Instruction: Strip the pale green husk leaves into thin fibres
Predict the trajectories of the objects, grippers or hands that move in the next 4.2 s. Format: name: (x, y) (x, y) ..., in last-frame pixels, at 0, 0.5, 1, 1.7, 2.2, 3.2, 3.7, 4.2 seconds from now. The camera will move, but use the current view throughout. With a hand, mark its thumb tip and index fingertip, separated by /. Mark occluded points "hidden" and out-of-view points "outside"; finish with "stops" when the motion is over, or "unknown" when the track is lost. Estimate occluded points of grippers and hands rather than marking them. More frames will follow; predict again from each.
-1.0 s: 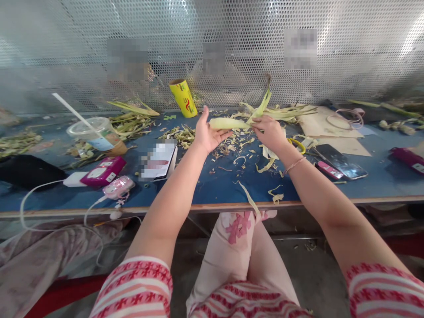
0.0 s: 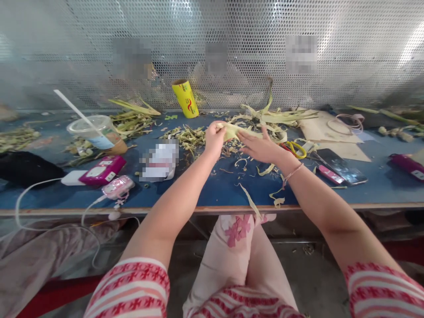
broad pale green husk leaf: (235, 132) (234, 129) (238, 129) (254, 124) (244, 130) (234, 135) (226, 134) (227, 136)
long pale green husk piece: hidden hidden hidden hidden hidden (282, 104) (265, 133) (268, 132)
left hand: (227, 128)/(226, 125) (226, 125)/(225, 123) (229, 124)/(229, 123) (251, 130)/(246, 130) (237, 125)/(239, 133) (228, 121)/(225, 121) (227, 124)/(222, 118) (228, 125)/(226, 119)
right hand: (246, 140)/(235, 122) (245, 143)/(239, 122) (247, 139)/(241, 117) (258, 119)/(254, 122) (248, 125)/(250, 129) (279, 108)/(286, 109) (276, 122)/(279, 122) (249, 262)/(234, 250)

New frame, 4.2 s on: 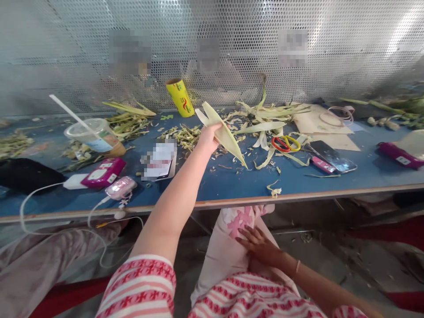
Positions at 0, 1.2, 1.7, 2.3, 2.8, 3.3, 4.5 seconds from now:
broad pale green husk leaf: (223, 133) (217, 119) (219, 122) (222, 122) (221, 124) (226, 128) (220, 148)
red and yellow handled scissors: (282, 144) (282, 144) (282, 144) (282, 144) (281, 146) (299, 115) (256, 141)
left hand: (224, 122)/(221, 116) (219, 121)/(221, 119) (221, 122)/(224, 121) (219, 125)/(224, 122) (217, 127)/(223, 121) (226, 122)/(228, 129) (231, 126)/(227, 135)

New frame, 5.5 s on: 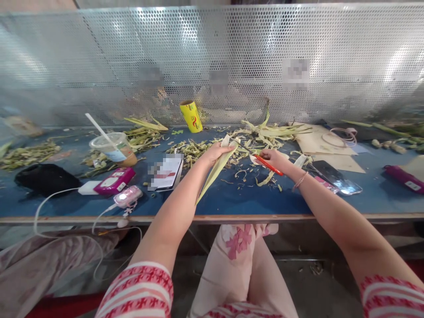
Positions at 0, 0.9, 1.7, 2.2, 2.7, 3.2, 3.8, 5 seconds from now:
broad pale green husk leaf: (218, 167) (221, 171) (224, 177) (225, 177) (237, 170) (238, 170) (240, 171) (244, 163)
red and yellow handled scissors: (261, 160) (262, 161) (264, 161) (265, 161) (274, 160) (282, 161) stops
left hand: (238, 148)/(233, 149) (245, 156)/(240, 154) (250, 163)/(246, 160) (251, 163)/(246, 161) (243, 152)/(240, 148) (241, 150)/(239, 148) (240, 152)/(237, 148) (239, 145)/(234, 146)
right hand: (251, 161)/(262, 162) (254, 165)/(260, 164) (254, 166)/(261, 163) (254, 163)/(266, 162) (271, 156)/(278, 153) (240, 145)/(244, 143) (242, 148)/(238, 144) (242, 151)/(236, 150)

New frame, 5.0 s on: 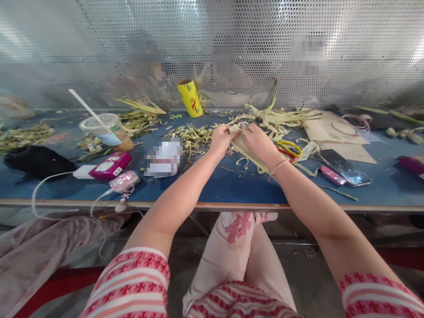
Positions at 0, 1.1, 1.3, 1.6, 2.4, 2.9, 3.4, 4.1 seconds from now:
broad pale green husk leaf: (246, 150) (244, 163) (244, 163) (246, 161) (250, 151) (244, 152) (244, 148) (241, 156)
left hand: (242, 131)/(236, 132) (242, 134)/(242, 136) (240, 133)/(240, 136) (239, 133)/(240, 136) (239, 130)/(237, 130) (232, 125)/(231, 127) (241, 133)/(240, 130) (246, 137)/(244, 136)
right hand: (245, 137)/(238, 136) (245, 134)/(244, 135) (245, 134)/(243, 134) (245, 135)/(243, 136) (245, 133)/(246, 132) (243, 133)/(241, 133) (248, 129)/(248, 128) (247, 129)/(245, 128)

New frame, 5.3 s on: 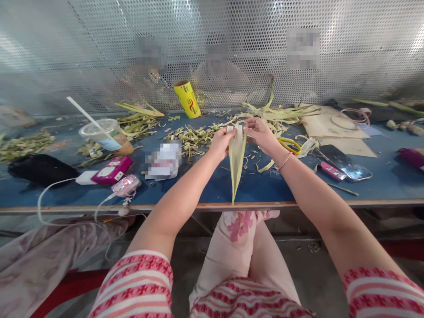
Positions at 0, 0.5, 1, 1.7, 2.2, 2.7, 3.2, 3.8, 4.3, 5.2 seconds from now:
broad pale green husk leaf: (237, 157) (240, 153) (240, 148) (228, 134) (244, 152) (238, 143) (249, 147) (246, 148) (237, 143) (250, 146)
right hand: (240, 129)/(244, 125) (242, 137)/(240, 133) (237, 137)/(242, 133) (250, 123)/(254, 125) (236, 133)/(243, 132) (247, 137)/(249, 132) (239, 128)/(248, 126) (240, 127)/(247, 129) (240, 129)/(244, 130) (246, 121)/(250, 122)

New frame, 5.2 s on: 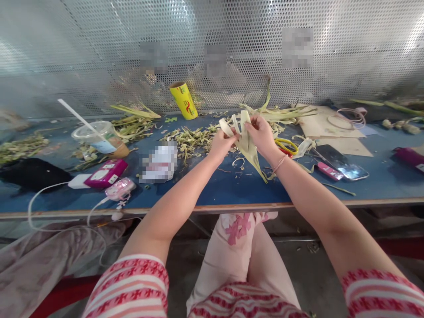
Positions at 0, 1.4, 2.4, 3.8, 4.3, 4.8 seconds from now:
broad pale green husk leaf: (247, 147) (243, 141) (239, 146) (255, 121) (247, 127) (243, 136)
thin pale green husk strip: hidden hidden (228, 150) (241, 137) (230, 136) (223, 137)
left hand: (240, 135)/(236, 131) (218, 116)/(219, 126) (208, 112)/(211, 120) (230, 122)/(227, 132) (234, 127)/(233, 132) (227, 128)/(227, 132)
right hand: (243, 121)/(247, 123) (239, 121)/(244, 122) (231, 141)/(234, 138) (241, 126)/(242, 129) (241, 121)/(245, 130) (275, 148)/(280, 145)

